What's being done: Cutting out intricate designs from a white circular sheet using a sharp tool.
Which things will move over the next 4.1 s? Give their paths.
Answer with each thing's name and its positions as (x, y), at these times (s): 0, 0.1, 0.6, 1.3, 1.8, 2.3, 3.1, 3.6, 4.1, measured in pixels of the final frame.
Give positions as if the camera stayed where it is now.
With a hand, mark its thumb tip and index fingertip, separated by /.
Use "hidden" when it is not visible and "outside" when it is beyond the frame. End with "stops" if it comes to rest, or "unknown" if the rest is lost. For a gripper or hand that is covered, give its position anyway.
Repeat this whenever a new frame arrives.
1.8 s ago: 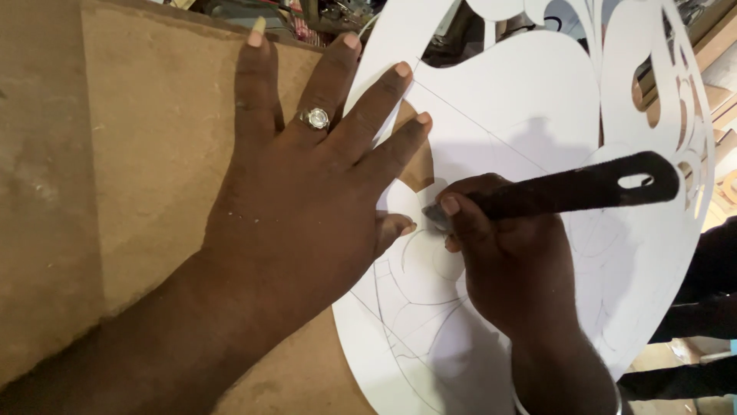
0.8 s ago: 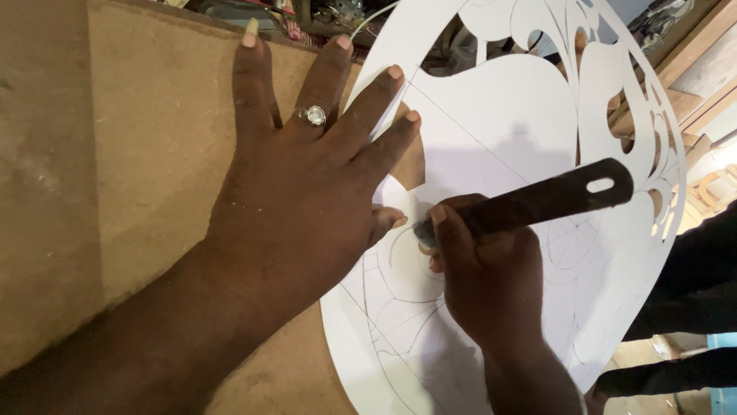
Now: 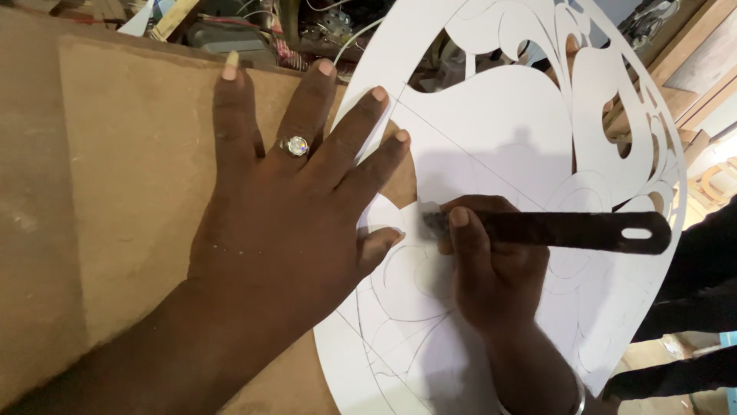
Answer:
long flat metal cutting blade: (549, 228) (549, 228) (547, 227) (535, 203) (531, 205) (528, 215) (528, 237) (530, 245) (528, 259)
left hand: (395, 240)/(392, 134) (396, 241)/(393, 133) (401, 243)/(394, 134) (396, 237)/(391, 130) (398, 236)/(394, 128) (397, 234)/(393, 128) (403, 229)/(394, 127) (397, 227)/(391, 127) (386, 219)/(375, 133)
right hand: (460, 210)/(449, 214) (459, 211)/(447, 213) (456, 211)/(446, 213) (440, 207)/(429, 216) (439, 216)/(430, 222) (433, 226)/(430, 238) (439, 249)/(436, 251) (445, 262)/(439, 256) (439, 267)/(439, 264)

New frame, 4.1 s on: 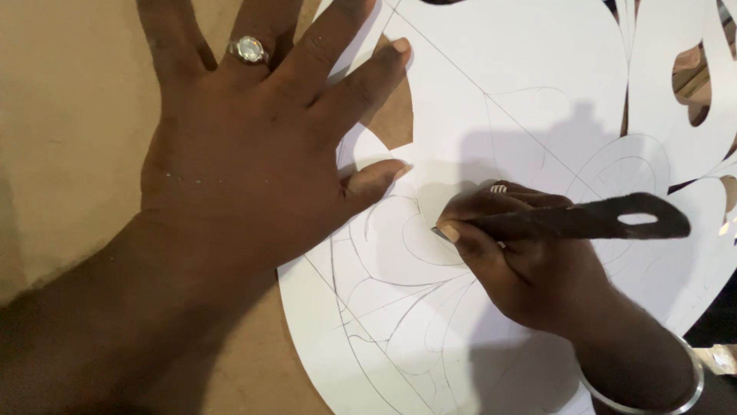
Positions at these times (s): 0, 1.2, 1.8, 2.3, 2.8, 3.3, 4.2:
white circular sheet with cut-out designs: (616, 207) (616, 207) (616, 207) (616, 207) (616, 207) (598, 232) (594, 237)
long flat metal cutting blade: (562, 222) (572, 249) (579, 258) (578, 271) (601, 292) (625, 338) (650, 353)
left hand: (390, 168)/(378, 57) (384, 169)/(367, 56) (379, 169)/(364, 52) (378, 176)/(368, 52) (384, 172)/(372, 50) (369, 180)/(361, 47) (375, 181)/(366, 54)
right hand: (453, 229)/(453, 226) (468, 258)/(474, 254) (473, 271)/(475, 259) (483, 281)/(491, 267) (522, 264)/(509, 256) (596, 319)/(575, 307) (661, 310)/(652, 302)

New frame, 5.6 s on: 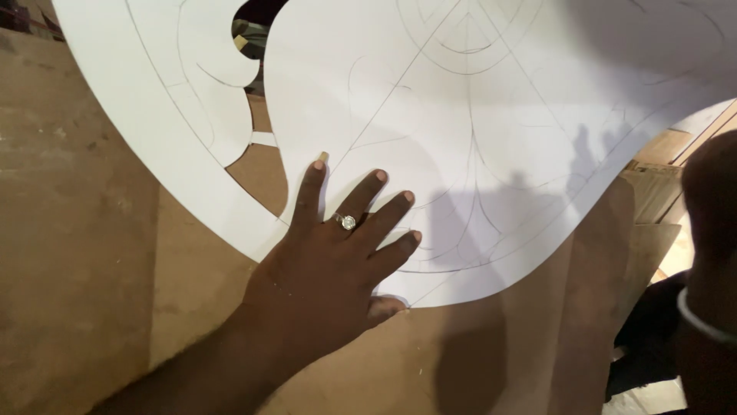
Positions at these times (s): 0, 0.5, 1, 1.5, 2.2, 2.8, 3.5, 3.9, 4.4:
white circular sheet with cut-out designs: (466, 23) (464, 36) (463, 48) (442, 32) (431, 60) stops
long flat metal cutting blade: hidden (575, 264) (567, 295) (575, 297) (549, 294) (545, 291) (545, 278) stops
left hand: (402, 314)/(417, 232) (401, 311)/(414, 230) (409, 302)/(409, 231) (414, 344)/(422, 266) (414, 313)/(415, 259) (411, 315)/(414, 257) (408, 311)/(415, 260) (410, 311)/(415, 259) (413, 307)/(415, 260)
right hand: (676, 192)/(649, 183) (520, 253)/(503, 232) (513, 273)/(507, 249) (523, 275)/(515, 260) (490, 269)/(476, 266) (489, 264)/(474, 261) (485, 258)/(470, 257) stops

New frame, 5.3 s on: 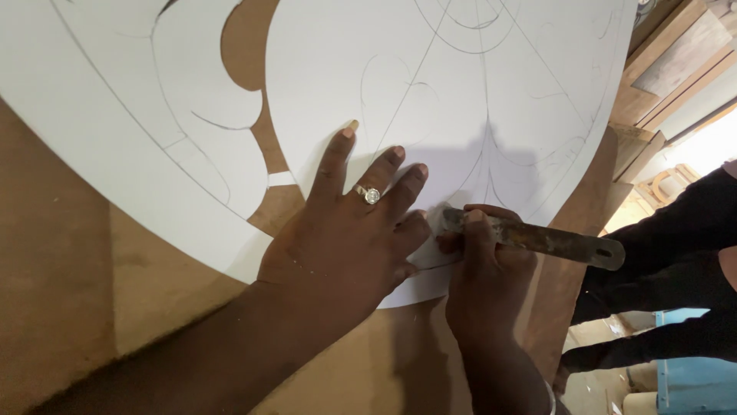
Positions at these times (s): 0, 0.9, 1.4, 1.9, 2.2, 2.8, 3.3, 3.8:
right hand: (476, 218)/(461, 218) (476, 216)/(457, 218) (473, 218)/(457, 217) (471, 216)/(456, 217) (469, 218)/(454, 216) (464, 223)/(451, 224) (463, 226)/(450, 228) (458, 232)/(447, 231)

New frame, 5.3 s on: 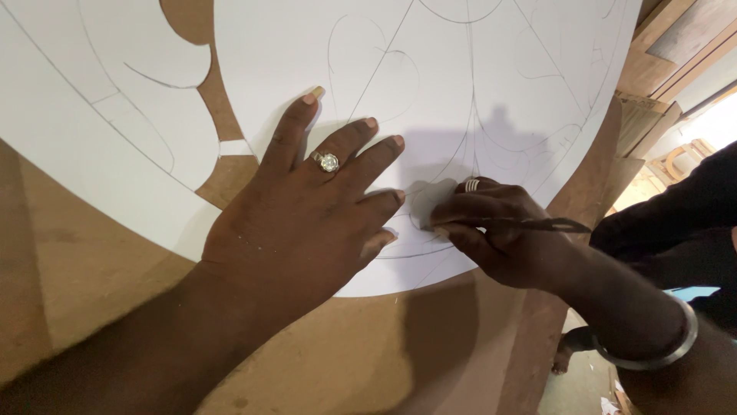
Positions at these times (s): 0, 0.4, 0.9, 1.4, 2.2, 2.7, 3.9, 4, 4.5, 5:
long flat metal cutting blade: (509, 225) (525, 200) (521, 217) (518, 211) (521, 206) (521, 205) (518, 202) (519, 203) (524, 213) (536, 242)
right hand: (447, 231)/(440, 219) (456, 203)/(448, 198) (455, 200)/(447, 194) (451, 196)/(438, 197) (446, 197)/(434, 200) (446, 198)/(434, 200) (440, 214)/(433, 213) (440, 216)/(434, 214) (438, 219)/(437, 215) (470, 222)/(462, 202)

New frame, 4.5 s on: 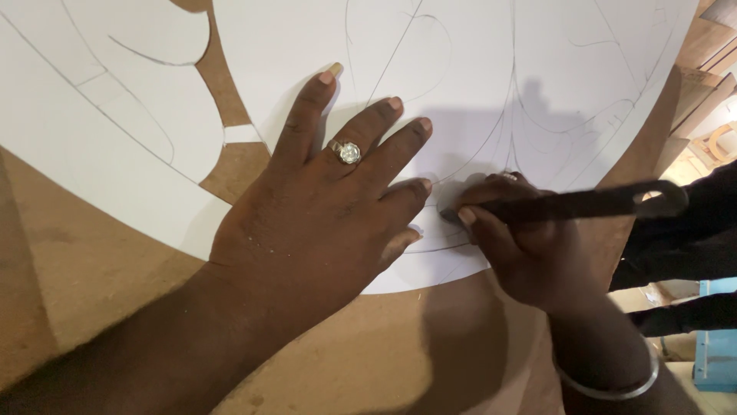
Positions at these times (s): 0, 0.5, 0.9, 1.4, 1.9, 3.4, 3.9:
white circular sheet with cut-out designs: (501, 12) (501, 12) outside outside outside outside outside
long flat metal cutting blade: (564, 206) (578, 240) (549, 287) (522, 309) (519, 350) (516, 348) (499, 339)
left hand: (413, 239)/(407, 180) (411, 235)/(405, 178) (412, 242)/(416, 183) (435, 247)/(443, 184) (449, 262)/(466, 203) (444, 321)/(458, 238) (427, 313)/(448, 238)
right hand: (464, 214)/(463, 210) (500, 217)/(491, 195) (519, 243)/(513, 201) (503, 256)/(495, 227) (503, 289)/(504, 262) (500, 299)/(507, 268) (483, 291)/(498, 262)

